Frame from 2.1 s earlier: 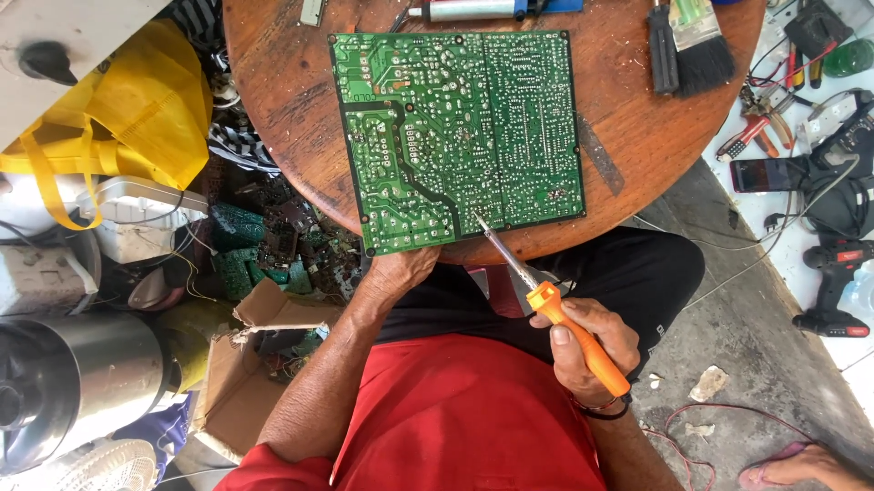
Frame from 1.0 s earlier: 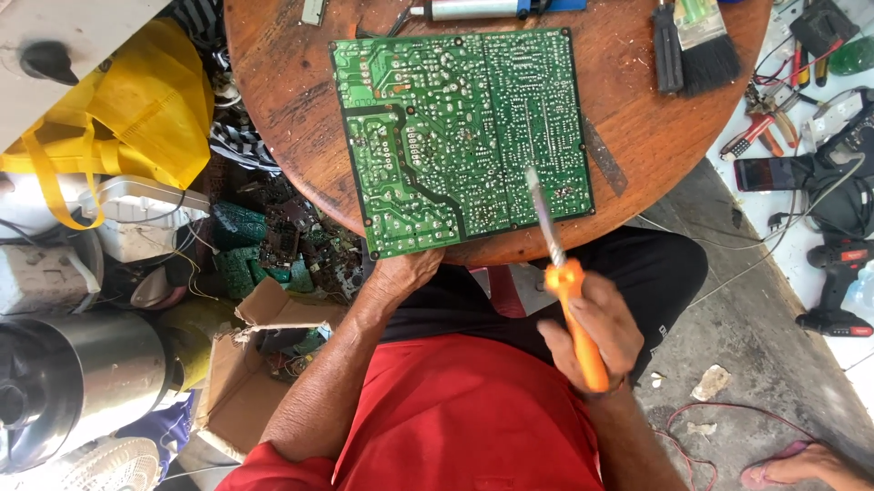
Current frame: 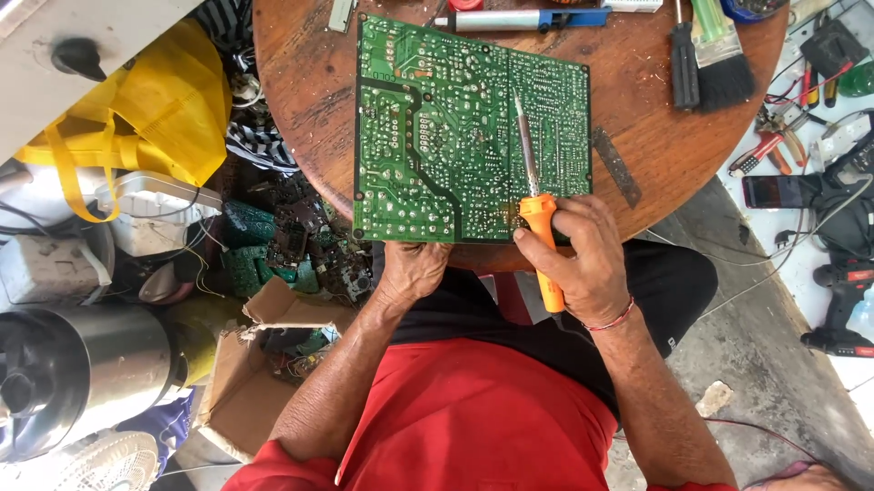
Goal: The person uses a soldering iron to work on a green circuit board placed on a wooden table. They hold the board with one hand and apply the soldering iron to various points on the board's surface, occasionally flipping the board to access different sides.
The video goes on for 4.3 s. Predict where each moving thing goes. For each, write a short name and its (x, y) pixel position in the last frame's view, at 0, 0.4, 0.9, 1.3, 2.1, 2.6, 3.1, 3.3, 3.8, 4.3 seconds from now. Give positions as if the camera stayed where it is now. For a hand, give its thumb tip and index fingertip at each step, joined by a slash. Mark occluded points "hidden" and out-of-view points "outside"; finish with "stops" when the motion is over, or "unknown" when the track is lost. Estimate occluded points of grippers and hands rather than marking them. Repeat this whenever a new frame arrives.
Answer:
green circuit board: (474, 136) (479, 155) (478, 149) (479, 143) (476, 141) (475, 141) stops
orange-handled soldering iron: (538, 207) (548, 210) (556, 229) (532, 309) (525, 309) stops
left hand: (460, 222)/(463, 213) (469, 260)/(468, 232) (450, 232)/(447, 251) (444, 221)/(438, 228) (445, 221)/(435, 214) (445, 222)/(433, 207) stops
right hand: (527, 232)/(515, 230) (536, 237)/(523, 234) (537, 268)/(537, 258) (531, 347)/(536, 324) (529, 343)/(537, 321) stops

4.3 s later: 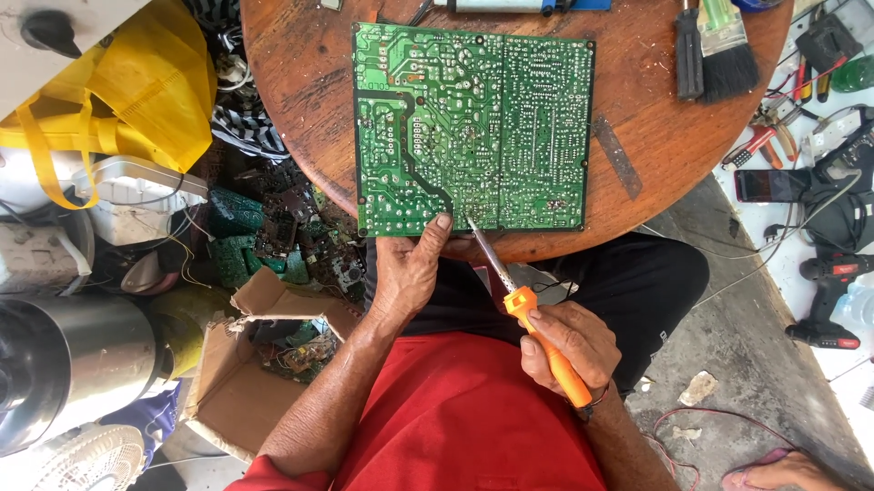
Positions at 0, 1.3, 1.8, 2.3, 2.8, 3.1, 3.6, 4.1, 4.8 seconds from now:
right hand: (525, 337)/(532, 315) (545, 332)/(550, 310) (536, 330)/(541, 308) (550, 335)/(554, 314) (535, 336)/(540, 313) stops

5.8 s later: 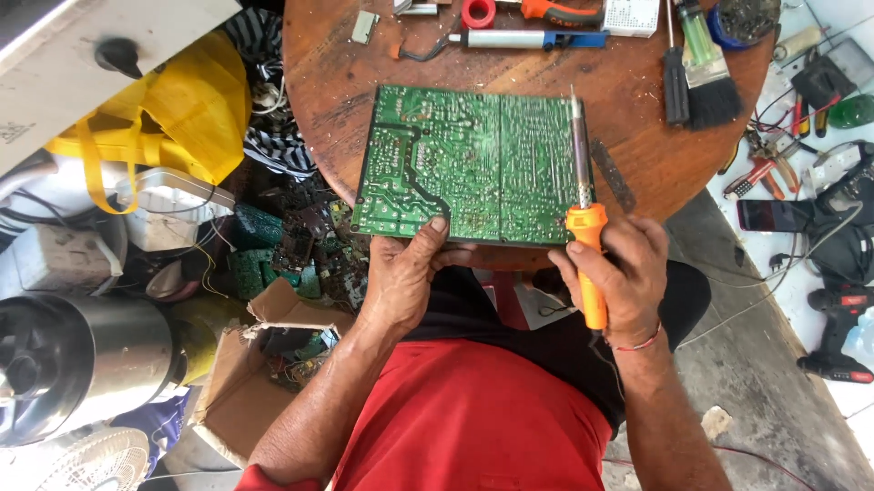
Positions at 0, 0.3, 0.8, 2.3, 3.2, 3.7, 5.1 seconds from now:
orange-handled soldering iron: (586, 218) (604, 202) (608, 205) (578, 299) (543, 324) (551, 317) (551, 309)
left hand: (446, 201)/(451, 230) (417, 236)/(420, 237) (457, 226)/(458, 248) (419, 227)/(431, 216) (429, 243)/(454, 234) (430, 248)/(455, 239) (435, 252)/(456, 240)
right hand: (555, 254)/(568, 245) (570, 236)/(593, 230) (569, 243)/(602, 236) (559, 347)/(580, 323) (546, 356)/(555, 337) (566, 347)/(568, 324) (563, 333)/(565, 311)

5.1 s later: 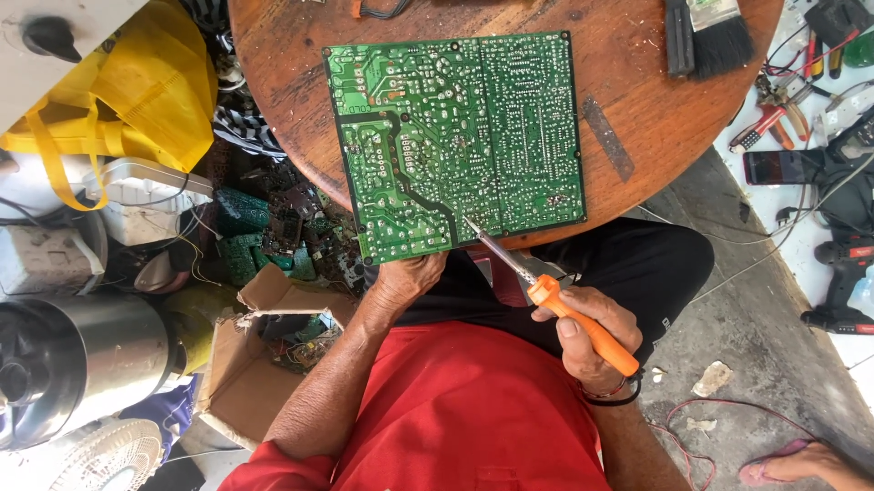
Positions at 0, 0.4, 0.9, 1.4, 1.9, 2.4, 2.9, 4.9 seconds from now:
orange-handled soldering iron: (546, 292) (548, 295) (550, 299) (538, 301) (542, 303) (539, 304) (542, 301) (565, 308)
left hand: (424, 234)/(446, 221) (435, 236)/(456, 222) (435, 239)/(454, 225) (439, 240)/(456, 223) (442, 240)/(457, 223) (445, 242)/(458, 224) (449, 243)/(462, 224) (468, 240)/(476, 218)
right hand: (559, 317)/(560, 293) (557, 326)/(563, 300) (561, 333)/(568, 309) (544, 331)/(551, 314) (547, 332)/(551, 315) (546, 333)/(551, 317) (547, 333)/(553, 314) (572, 343)/(588, 325)

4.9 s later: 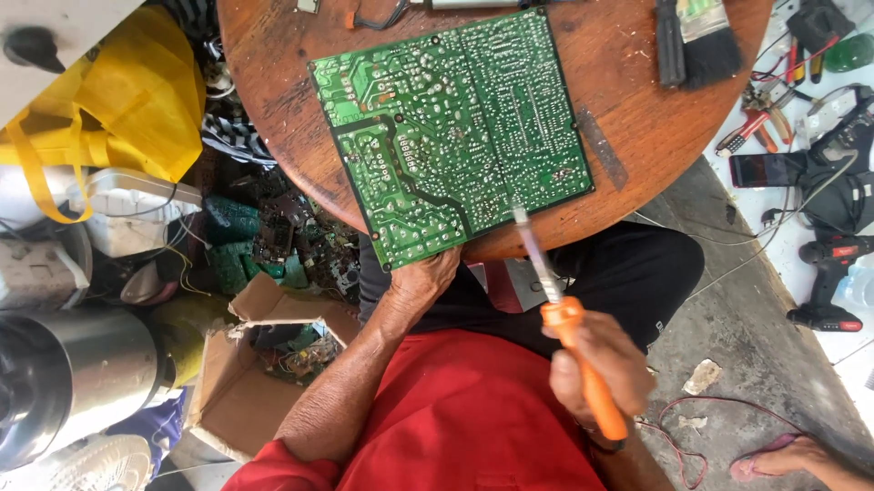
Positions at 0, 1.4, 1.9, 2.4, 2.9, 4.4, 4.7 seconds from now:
green circuit board: (455, 136) (460, 134) (451, 142) (455, 143) (452, 146) (449, 142) (437, 135)
orange-handled soldering iron: (563, 316) (547, 301) (584, 158) (578, 175) (577, 179) (571, 183) (555, 263)
left hand: (464, 245)/(471, 223) (466, 249)/(470, 225) (450, 235)/(458, 210) (457, 219)/(451, 202) (460, 215)/(446, 199) (446, 212)/(440, 202) (439, 213)/(435, 202)
right hand: (571, 351)/(586, 333) (545, 334)/(554, 315) (552, 206)/(572, 186) (553, 207)/(570, 196) (549, 209)/(571, 197) (543, 214)/(563, 200) (537, 303)/(552, 278)

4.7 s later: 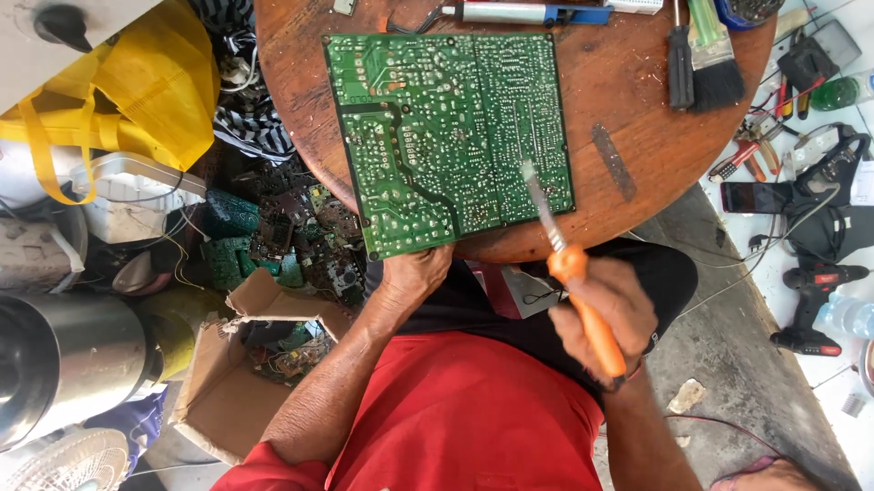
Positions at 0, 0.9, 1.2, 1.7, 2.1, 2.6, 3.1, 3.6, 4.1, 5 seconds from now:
orange-handled soldering iron: (568, 265) (530, 302) (542, 293) (561, 263) (563, 261) (558, 283) (535, 292) (539, 291) (534, 296) (530, 300)
left hand: (451, 215)/(447, 204) (444, 217)/(441, 211) (443, 218)/(440, 213) (443, 216)/(439, 214) (441, 217)/(438, 216) (441, 218)/(437, 219) (441, 218)/(437, 222) (441, 219)/(436, 225) (440, 219)/(436, 228) (442, 219)/(437, 232)
right hand: (549, 302)/(564, 279) (536, 332)/(545, 313) (555, 323)/(562, 301) (588, 282)/(576, 259) (584, 283)/(580, 259) (574, 306)/(576, 283) (541, 321)/(546, 302) (549, 318)/(553, 297) (538, 324)/(545, 303) (534, 327)/(539, 308)

